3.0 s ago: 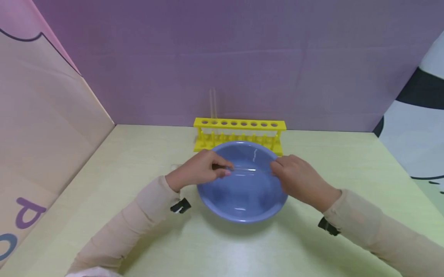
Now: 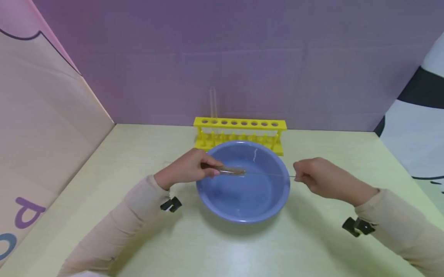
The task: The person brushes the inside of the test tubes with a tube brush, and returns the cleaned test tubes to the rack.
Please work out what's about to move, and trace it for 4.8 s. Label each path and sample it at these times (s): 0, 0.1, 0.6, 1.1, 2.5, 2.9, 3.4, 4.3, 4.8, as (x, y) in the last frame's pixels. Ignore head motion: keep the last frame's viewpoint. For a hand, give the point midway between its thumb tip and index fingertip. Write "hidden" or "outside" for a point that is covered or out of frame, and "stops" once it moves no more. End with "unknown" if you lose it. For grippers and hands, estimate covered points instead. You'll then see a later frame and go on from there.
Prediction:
wire tube brush with brown bristles: (248, 172) (248, 172) (251, 173) (253, 174) (259, 173) (260, 172) (261, 172) (263, 172) (266, 172)
left hand: (222, 172) (222, 172) (222, 173) (221, 172) (219, 172) (217, 171) (215, 172) (212, 171) (211, 171)
right hand: (300, 183) (301, 183) (302, 184) (306, 185) (310, 183) (311, 181) (312, 180) (317, 178) (318, 179)

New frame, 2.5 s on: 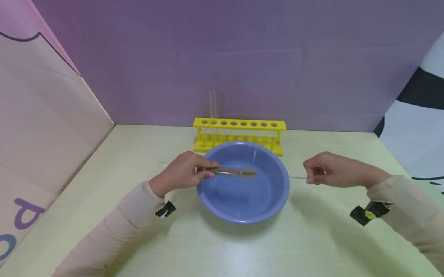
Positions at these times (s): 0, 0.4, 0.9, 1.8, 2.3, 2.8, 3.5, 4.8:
wire tube brush with brown bristles: (259, 174) (260, 172) (261, 172) (262, 172) (266, 172) (268, 173) (274, 172) (281, 171)
right hand: (310, 183) (311, 181) (312, 180) (316, 179) (318, 179) (320, 185) (328, 181) (334, 179)

